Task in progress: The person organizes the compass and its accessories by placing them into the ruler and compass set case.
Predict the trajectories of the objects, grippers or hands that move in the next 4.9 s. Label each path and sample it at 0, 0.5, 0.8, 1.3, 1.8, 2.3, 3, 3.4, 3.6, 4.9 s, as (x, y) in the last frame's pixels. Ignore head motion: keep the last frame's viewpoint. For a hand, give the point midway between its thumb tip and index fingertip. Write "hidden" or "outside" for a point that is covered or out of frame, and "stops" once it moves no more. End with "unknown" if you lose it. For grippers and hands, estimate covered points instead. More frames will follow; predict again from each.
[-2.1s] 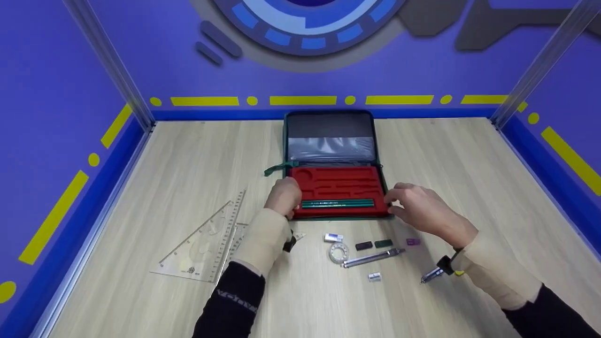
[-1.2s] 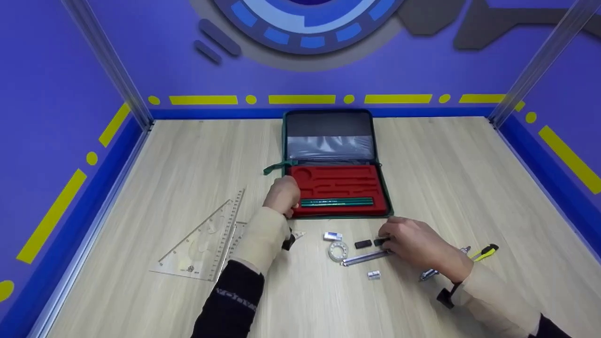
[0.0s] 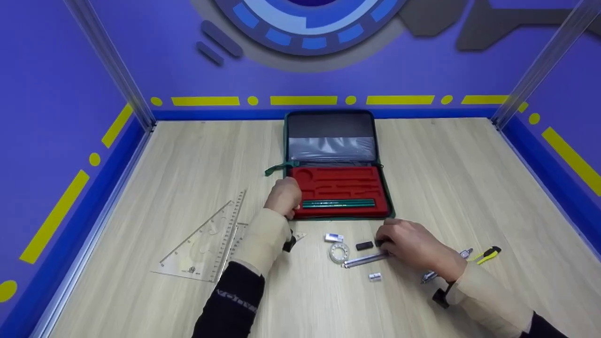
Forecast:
small green lead case: (380, 244) (382, 239) (384, 222) (380, 194) (363, 183) (345, 182) (340, 192) (339, 194) hidden hidden
right hand: (385, 248) (386, 244) (386, 229) (378, 202) (363, 190) (344, 187) (340, 194) (340, 197) (340, 197) (343, 207)

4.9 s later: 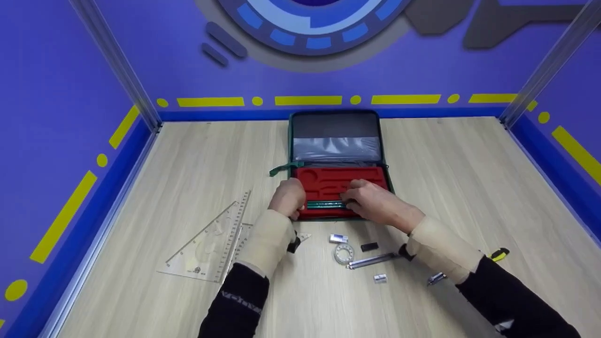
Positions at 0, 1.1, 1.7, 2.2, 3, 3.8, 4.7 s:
small black lead case: (369, 247) (367, 247) (366, 246) (366, 246) (371, 234) (369, 197) (340, 188)
right hand: (349, 207) (368, 251) (368, 252) (367, 253) (373, 240) (370, 202) (343, 191)

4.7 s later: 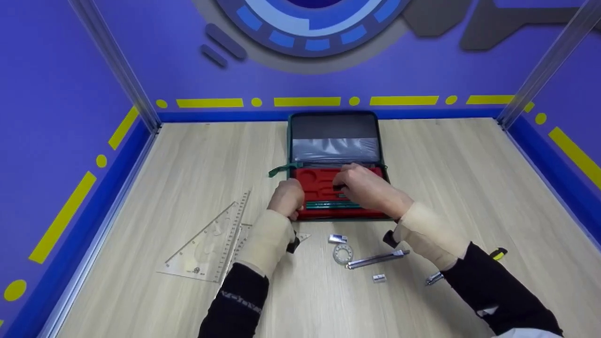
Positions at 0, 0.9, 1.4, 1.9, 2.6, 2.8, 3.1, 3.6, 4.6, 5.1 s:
small black lead case: (339, 188) (329, 195) stops
right hand: (342, 191) (332, 196) (331, 199) (332, 199) (330, 198) (337, 196) (355, 194) (385, 202) (417, 243) (415, 249)

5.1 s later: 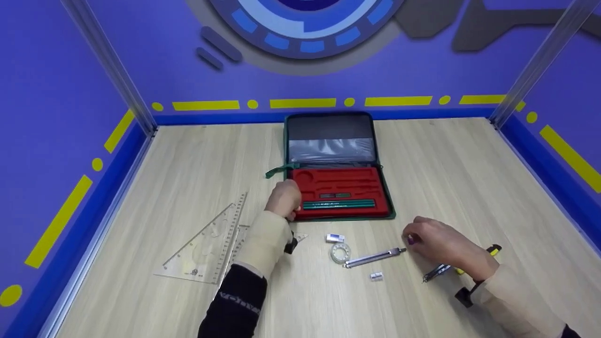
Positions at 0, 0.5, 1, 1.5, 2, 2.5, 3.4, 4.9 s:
small purple sharpener: (412, 240) (411, 235) (410, 230) (409, 224) (402, 207) (396, 182) (380, 175) (372, 193)
right hand: (411, 247) (412, 246) (413, 241) (406, 231) (398, 216) (395, 191) (380, 178) (374, 197)

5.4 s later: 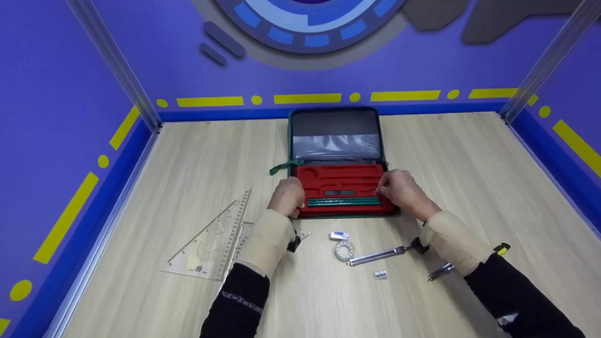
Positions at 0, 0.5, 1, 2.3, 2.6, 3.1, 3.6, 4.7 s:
silver drawing compass: (379, 255) (379, 255) (379, 255) (379, 255) (379, 255) (379, 255) (381, 254) (383, 224)
right hand: (383, 195) (383, 194) (387, 204) (387, 255) (383, 257) (380, 258) (384, 258) (388, 232)

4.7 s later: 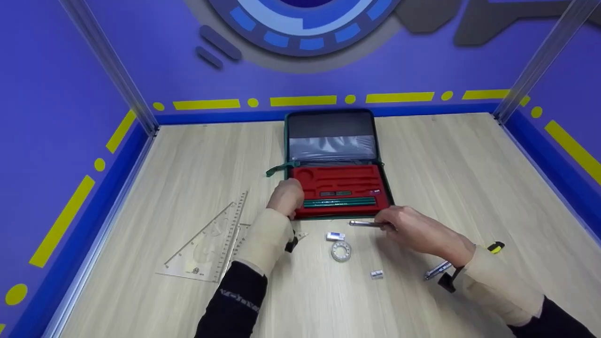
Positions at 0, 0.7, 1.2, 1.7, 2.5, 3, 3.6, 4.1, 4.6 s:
silver drawing compass: (378, 224) (369, 180) (360, 163) (353, 158) (352, 163) (351, 164) (350, 170) (351, 180) (350, 184)
right hand: (384, 231) (376, 187) (365, 171) (354, 166) (352, 170) (351, 170) (352, 178) (353, 184) (351, 188)

